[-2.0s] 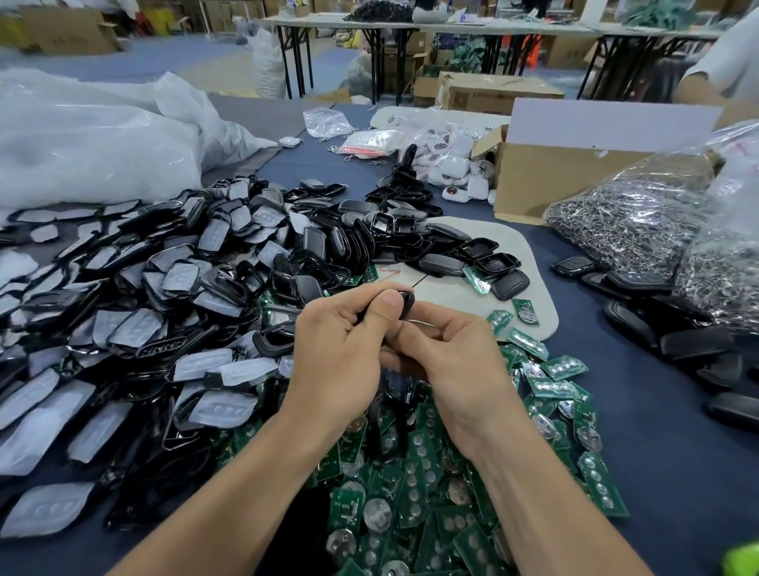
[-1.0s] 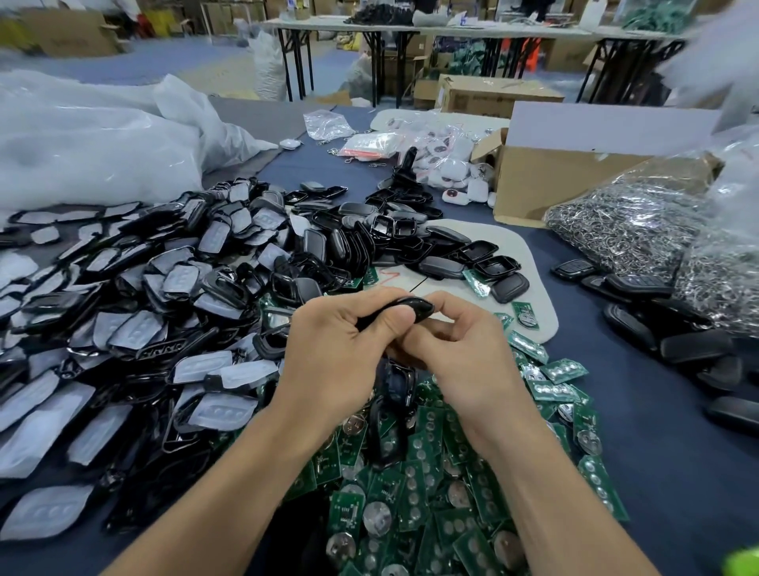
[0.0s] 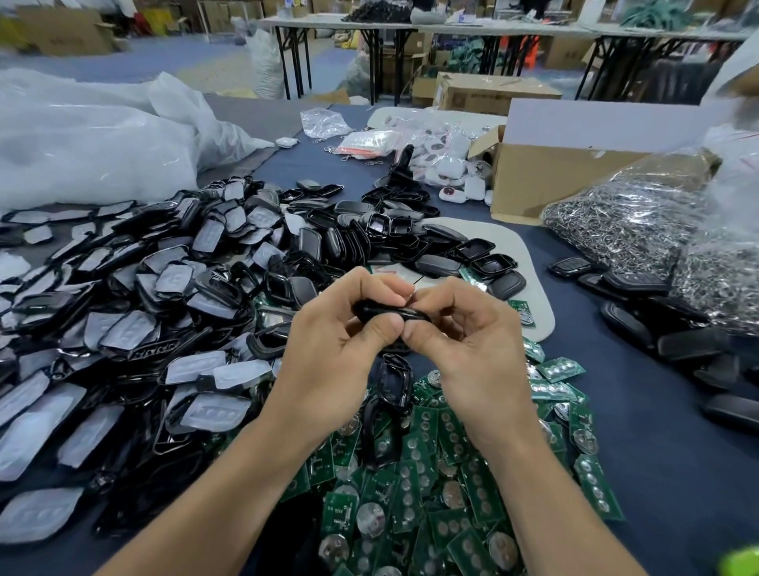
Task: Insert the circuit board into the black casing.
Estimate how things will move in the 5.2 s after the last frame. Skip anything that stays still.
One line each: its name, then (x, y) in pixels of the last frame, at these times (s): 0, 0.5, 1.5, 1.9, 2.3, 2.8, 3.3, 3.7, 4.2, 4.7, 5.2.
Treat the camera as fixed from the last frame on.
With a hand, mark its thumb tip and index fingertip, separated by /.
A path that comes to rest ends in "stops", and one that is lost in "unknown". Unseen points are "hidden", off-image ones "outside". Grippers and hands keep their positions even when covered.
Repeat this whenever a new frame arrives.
black key fob: (390, 312) (396, 309) (402, 295) (404, 296) (401, 295) (404, 298) (411, 312) (417, 310) (406, 297) (400, 305) (405, 316)
left hand: (399, 321)/(402, 309) (407, 325)/(399, 277) (389, 300)/(378, 274) (406, 308)/(383, 292) (392, 303)/(371, 277) (402, 301)/(381, 282) (403, 322)/(389, 296) (411, 326)/(406, 285) (404, 310)/(405, 284) (405, 320)/(412, 305) (398, 325)/(403, 297)
right hand: (401, 324)/(415, 327) (408, 320)/(411, 298) (409, 315)/(418, 288) (411, 316)/(421, 294) (405, 323)/(415, 301) (406, 318)/(420, 295) (412, 334)/(410, 310) (400, 333)/(405, 313) (408, 325)/(406, 302) (408, 320)/(412, 293) (410, 326)/(413, 302)

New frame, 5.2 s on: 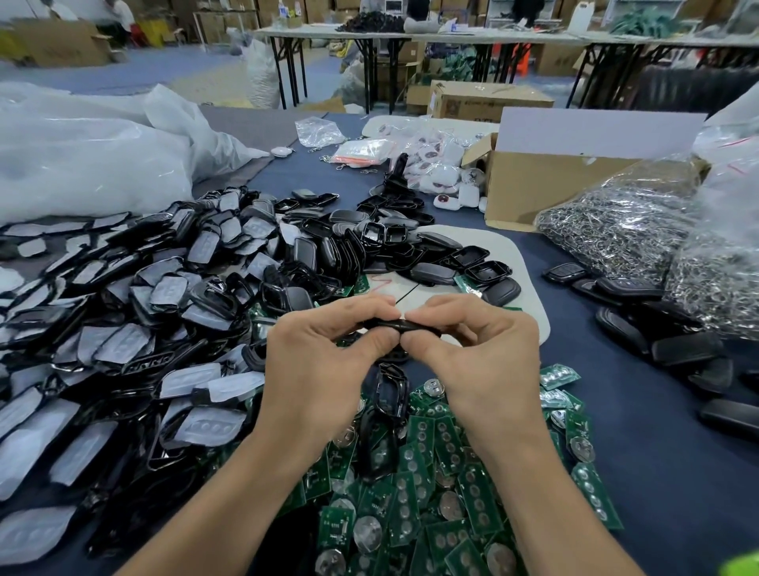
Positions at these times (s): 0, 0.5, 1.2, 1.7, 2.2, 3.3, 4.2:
black key fob: (398, 327) (654, 258) (662, 321) stops
black casing half: (500, 292) (487, 306) (473, 321) (411, 317) (363, 314) (381, 326) (387, 326)
green circuit board: (515, 320) (515, 320) hidden hidden hidden (440, 305) (401, 322)
left hand: (393, 335)/(397, 308) (378, 315)/(378, 282) (364, 342)/(389, 317) (383, 314)/(391, 276) (356, 304)/(355, 256) (367, 309)/(386, 295) (381, 323)/(389, 287)
right hand: (404, 336)/(407, 313) (558, 270)/(518, 261) (459, 325)/(460, 312) (438, 315)/(423, 303) (446, 344)/(468, 365) (434, 315)/(445, 308) (410, 339)/(414, 326)

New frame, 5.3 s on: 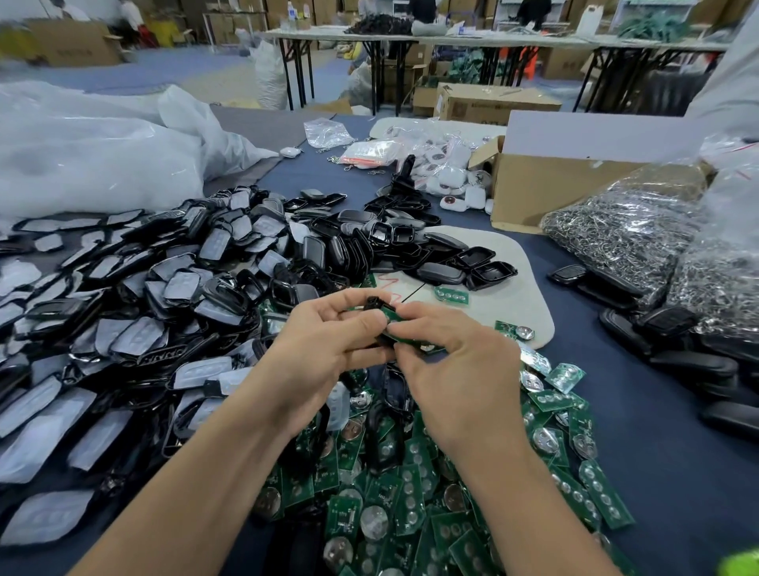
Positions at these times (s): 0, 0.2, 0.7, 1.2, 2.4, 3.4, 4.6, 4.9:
black casing half: (389, 323) (386, 324) (396, 314) (265, 268) (125, 281) (362, 330) (350, 309) (345, 313)
green circuit board: (395, 318) (386, 316) (398, 315) (270, 270) (127, 283) (364, 342) (352, 318) (348, 318)
black cover with grey button pad: hidden hidden hidden hidden (237, 268) (386, 319) (395, 308) (405, 304)
left hand: (385, 317)/(394, 300) (374, 320)/(380, 301) (386, 313)/(400, 312) (262, 260)/(261, 256) (114, 280)/(127, 260) (368, 316)/(382, 295) (358, 294)/(365, 286) (337, 299)/(360, 287)
right hand: (393, 347)/(385, 321) (380, 345)/(375, 316) (412, 334)/(410, 330) (366, 324)/(348, 308) (229, 309)/(224, 308) (397, 310)/(393, 292) (389, 332)/(381, 295) (404, 324)/(383, 291)

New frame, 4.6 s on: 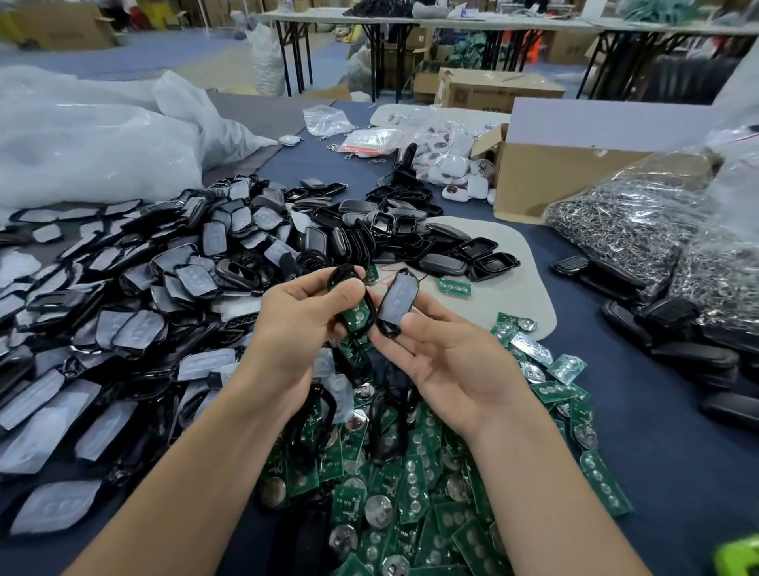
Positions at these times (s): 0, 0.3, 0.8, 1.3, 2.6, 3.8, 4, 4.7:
black casing half: (352, 302) (347, 305) (360, 308) (361, 309) (382, 310) (387, 310) (387, 309) (393, 303)
left hand: (360, 287)/(367, 279) (339, 291)/(362, 279) (349, 302)/(360, 276) (355, 305)/(353, 284) (381, 328)/(383, 278) (382, 309)/(385, 279) (379, 312)/(386, 287) (382, 308)/(385, 293)
right hand: (392, 324)/(383, 287) (407, 317)/(386, 283) (401, 315)/(394, 280) (403, 318)/(399, 285) (386, 337)/(376, 289) (396, 315)/(392, 292) (395, 315)/(393, 290) (395, 315)/(406, 282)

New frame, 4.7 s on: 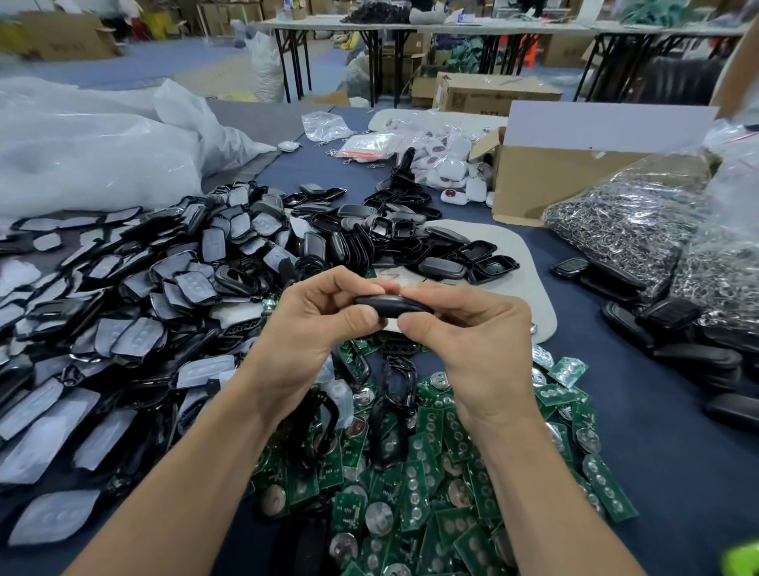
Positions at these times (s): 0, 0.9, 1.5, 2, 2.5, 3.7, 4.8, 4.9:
black cover with grey button pad: (393, 304) (395, 300) (394, 306) (383, 316) (383, 306) (400, 300) (393, 302) (394, 303)
left hand: (381, 313)/(384, 298) (385, 289)/(416, 294) (386, 293)/(396, 279) (403, 310)/(408, 282) (394, 306)/(395, 305) (402, 309)/(389, 277) (384, 316)/(389, 283) (385, 318)/(390, 286)
right hand: (394, 319)/(405, 287) (388, 325)/(382, 313) (402, 315)/(401, 280) (408, 313)/(404, 294) (397, 326)/(401, 303) (408, 318)/(415, 291) (393, 320)/(397, 291) (390, 317)/(396, 292)

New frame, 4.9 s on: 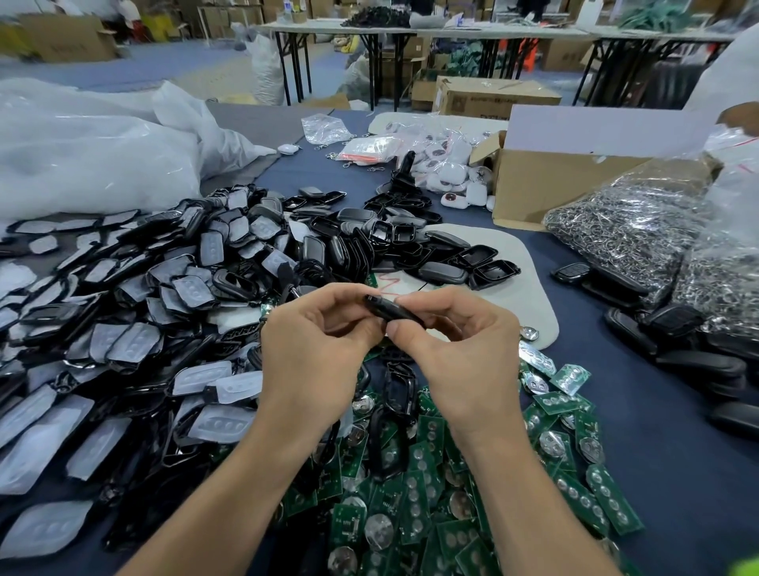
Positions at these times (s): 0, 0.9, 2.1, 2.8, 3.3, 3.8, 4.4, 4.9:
black casing half: (394, 311) (399, 317) (422, 323) hidden hidden hidden hidden hidden
black cover with grey button pad: (395, 309) (402, 317) (424, 322) hidden hidden hidden hidden hidden
black casing half: (442, 273) (442, 273) (442, 273) (434, 275) (408, 328) (362, 300) (377, 320) (370, 323)
green circuit board: hidden hidden hidden hidden hidden hidden (424, 304) (406, 311)
left hand: (385, 324)/(390, 292) (400, 325)/(399, 279) (395, 320)/(403, 297) (363, 319)/(379, 303) (383, 312)/(396, 288) (347, 291)/(365, 280) (367, 317)/(376, 296) (365, 322)/(367, 298)
right hand: (390, 323)/(397, 298) (404, 356)/(379, 305) (412, 344)/(397, 298) (444, 302)/(439, 256) (409, 310)/(392, 308) (452, 312)/(451, 324) (433, 300)/(434, 281) (408, 314)/(422, 310)

